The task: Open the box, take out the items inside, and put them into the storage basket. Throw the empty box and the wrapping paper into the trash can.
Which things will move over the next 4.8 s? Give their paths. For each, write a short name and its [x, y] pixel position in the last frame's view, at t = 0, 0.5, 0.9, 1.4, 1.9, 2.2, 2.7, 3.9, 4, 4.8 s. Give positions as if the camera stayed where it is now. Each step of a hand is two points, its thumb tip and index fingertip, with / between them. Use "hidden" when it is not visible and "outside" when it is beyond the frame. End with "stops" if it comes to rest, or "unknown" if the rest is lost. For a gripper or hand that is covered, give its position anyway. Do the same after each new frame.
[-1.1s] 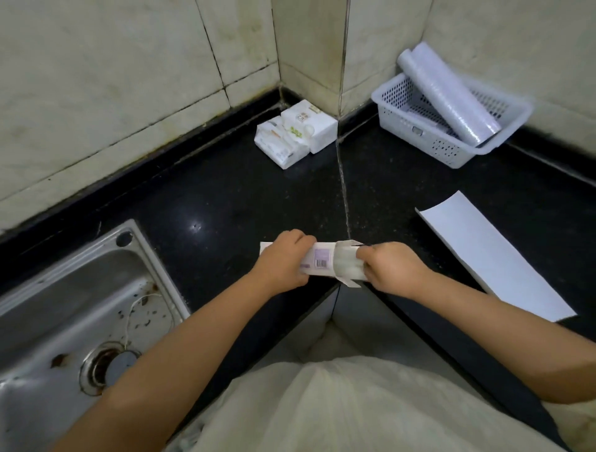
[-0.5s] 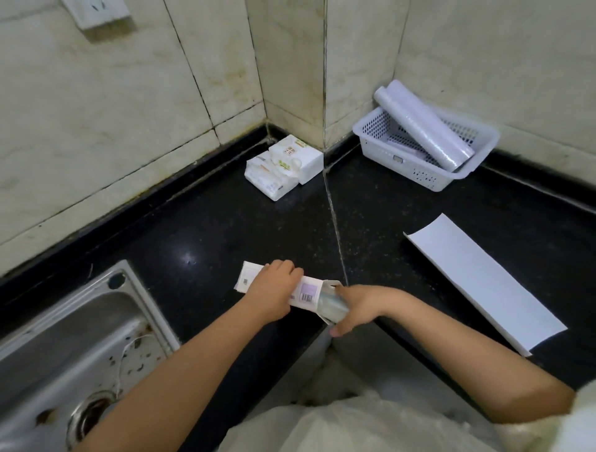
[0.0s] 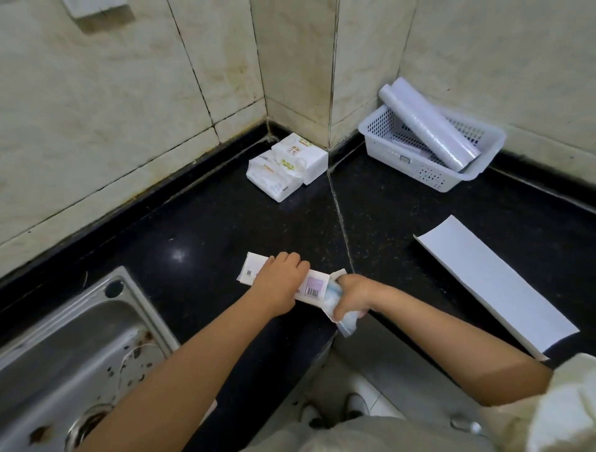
small white cardboard box: [291, 279] [298, 255] [306, 231] [320, 236] stops
bundle of blue-striped zip bags: [339, 306] [351, 287] [382, 257] [473, 149] [467, 151] [467, 152] [455, 152] [399, 164] [401, 165] [402, 148]
folded bundle of clear plastic bags: [410, 149] [410, 149] [410, 149] [410, 149] [411, 160] [401, 166] [402, 167] [408, 150] stops
left hand: [293, 287]/[305, 262] [297, 262]/[306, 241] [306, 241]/[316, 219] [387, 192]/[376, 174] [400, 154]/[400, 151] [402, 151]/[398, 157] [392, 161]/[396, 164] [385, 158]/[392, 154] [384, 159]/[393, 153] [372, 219]/[375, 202]
right hand: [333, 323]/[335, 308] [351, 319]/[341, 295] [397, 290]/[388, 273] [492, 173]/[502, 169] [488, 166]/[488, 165] [480, 165]/[484, 165] [473, 163]/[473, 160] [413, 174]/[410, 167] [415, 174]/[416, 168] [446, 190]/[443, 177]

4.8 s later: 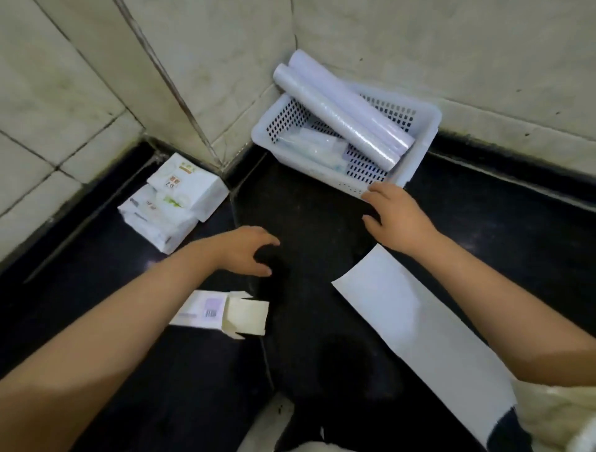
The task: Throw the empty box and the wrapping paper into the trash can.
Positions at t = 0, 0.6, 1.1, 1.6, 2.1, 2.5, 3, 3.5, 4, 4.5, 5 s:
small white cardboard box: [207, 310] [282, 334] outside outside outside outside hidden hidden hidden outside outside
white wrapping paper sheet: [428, 340] [430, 370] outside outside outside outside hidden hidden hidden outside outside
left hand: [272, 270]/[281, 238] [315, 350]/[344, 307] outside outside outside outside unknown
right hand: [362, 215]/[360, 193] [506, 418]/[498, 418] outside outside outside outside unknown

